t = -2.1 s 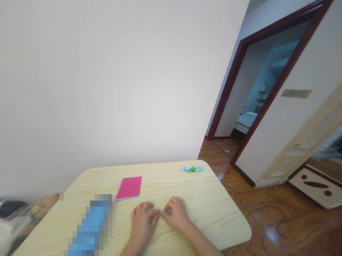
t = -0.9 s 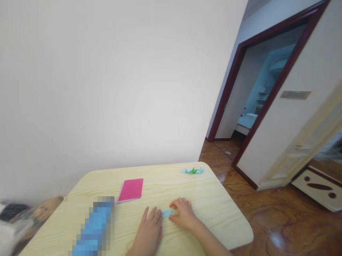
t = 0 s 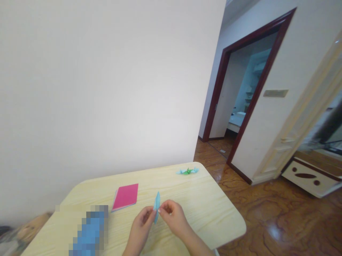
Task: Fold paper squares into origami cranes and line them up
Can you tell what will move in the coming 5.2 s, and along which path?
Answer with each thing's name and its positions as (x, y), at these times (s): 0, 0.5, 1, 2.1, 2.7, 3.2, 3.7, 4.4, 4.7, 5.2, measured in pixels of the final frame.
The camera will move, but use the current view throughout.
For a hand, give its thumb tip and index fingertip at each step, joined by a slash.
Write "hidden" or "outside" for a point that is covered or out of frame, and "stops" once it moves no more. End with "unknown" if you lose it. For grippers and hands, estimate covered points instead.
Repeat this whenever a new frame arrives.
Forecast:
light blue origami crane: (157, 206) (157, 207) (158, 204) (158, 204) (161, 211) (164, 219) (164, 221) (160, 213) (159, 215) (156, 209)
left hand: (158, 209)/(159, 212) (158, 211)/(159, 211) (156, 213)/(156, 212) (158, 213)/(154, 211) (158, 217)/(159, 216) (159, 224)/(163, 221) (162, 225)/(162, 229) (162, 213)/(161, 209) (161, 213)/(160, 211) (159, 210)/(156, 214)
right hand: (160, 210)/(160, 213) (160, 208)/(160, 210) (160, 208)/(159, 209) (163, 209)/(160, 208) (166, 213)/(164, 215) (170, 219)/(166, 219) (169, 221)/(167, 226) (165, 214)/(163, 215) (159, 214)/(163, 214) (156, 218)/(162, 210)

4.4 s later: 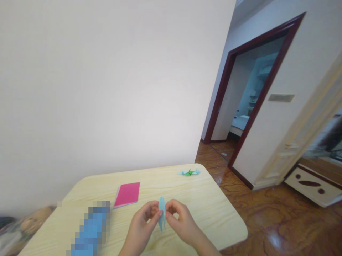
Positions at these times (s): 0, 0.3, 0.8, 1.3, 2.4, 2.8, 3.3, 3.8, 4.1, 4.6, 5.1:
light blue origami crane: (162, 213) (161, 214) (158, 208) (158, 211) (156, 206) (157, 210) (158, 210) (157, 213) (156, 211) (156, 209) (156, 202)
left hand: (164, 212)/(162, 208) (163, 212)/(162, 210) (161, 210)/(158, 213) (162, 210)/(157, 214) (159, 203)/(153, 209) (161, 211)/(157, 210) (159, 211)/(159, 209) (160, 214)/(157, 210) (159, 214)/(157, 211) (158, 211)/(150, 213) (157, 206)/(156, 198)
right hand: (166, 213)/(164, 214) (161, 213)/(164, 214) (158, 217)/(164, 209) (157, 220)/(164, 209) (158, 221)/(165, 209) (161, 210)/(162, 206) (162, 211)/(161, 210) (162, 213)/(160, 217) (157, 213)/(158, 210) (159, 209)/(161, 209) (158, 206)/(157, 200)

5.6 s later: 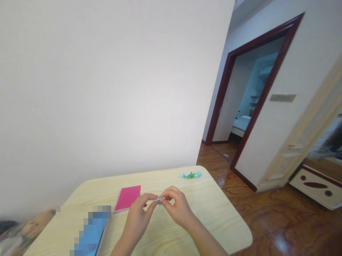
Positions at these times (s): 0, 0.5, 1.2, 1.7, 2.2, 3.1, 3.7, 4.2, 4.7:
light blue origami crane: (159, 200) (159, 198) (160, 197) (160, 198) (160, 201) (158, 204) (157, 206) (157, 209) (157, 210)
left hand: (158, 201)/(158, 199) (158, 194)/(159, 196) (159, 201)/(158, 199) (159, 201)/(160, 200) (159, 202)/(158, 201) (157, 200)/(156, 200) (158, 208)/(156, 208) stops
right hand: (161, 199)/(159, 200) (161, 193)/(161, 189) (160, 197)/(162, 196) (162, 198)/(162, 197) (163, 199)/(161, 193) (160, 200)/(161, 199) (159, 206)/(158, 206) (158, 205)/(159, 202) (159, 211)/(158, 206)

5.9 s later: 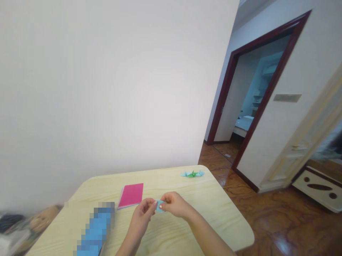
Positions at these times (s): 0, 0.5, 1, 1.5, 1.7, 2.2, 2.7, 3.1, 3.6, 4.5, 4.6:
light blue origami crane: (159, 206) (156, 200) (157, 199) (159, 201) (159, 202) (160, 205) (158, 203) (159, 201) (156, 202) (156, 205) (156, 206)
left hand: (159, 202)/(157, 207) (156, 201)/(156, 205) (160, 204)/(159, 205) (160, 204)/(160, 203) (158, 204)/(160, 202) (161, 207)/(160, 205) (159, 205)/(157, 203) (157, 203)/(151, 199) (156, 202)/(160, 201) stops
right hand: (161, 206)/(158, 208) (162, 196)/(163, 192) (163, 203)/(162, 201) (162, 202)/(162, 202) (164, 204)/(163, 206) (164, 206)/(162, 209) (160, 205)/(160, 205) (160, 202)/(162, 206) (161, 205)/(160, 203) (161, 204)/(157, 207) (161, 205)/(156, 208)

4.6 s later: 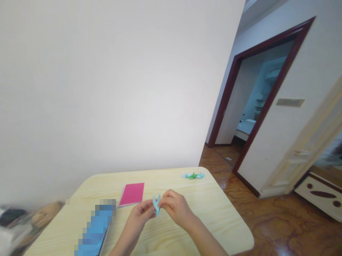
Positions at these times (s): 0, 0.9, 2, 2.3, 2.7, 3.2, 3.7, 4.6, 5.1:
light blue origami crane: (157, 205) (158, 203) (156, 212) (155, 212) (155, 217) (155, 217) (156, 216) (153, 214) (159, 204)
left hand: (158, 205)/(161, 202) (159, 206)/(154, 199) (160, 206)/(158, 212) (161, 208)/(158, 214) (161, 210)/(161, 212) (161, 209)/(160, 212) (161, 206)/(161, 208) (155, 203)/(155, 209) (159, 209)/(159, 210)

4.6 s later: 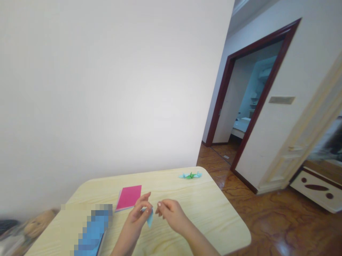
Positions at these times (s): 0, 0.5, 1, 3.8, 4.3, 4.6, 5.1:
light blue origami crane: (150, 217) (155, 206) (156, 203) (174, 176) (176, 174) (177, 175) (177, 177)
left hand: (151, 205)/(151, 212) (155, 211)/(156, 212) (149, 205)/(153, 206) unknown
right hand: (158, 203)/(156, 213) (158, 201)/(159, 209) (163, 199)/(164, 206) (175, 176)/(174, 177) (178, 175)/(178, 177) (179, 176)/(178, 178) (177, 179)/(178, 182)

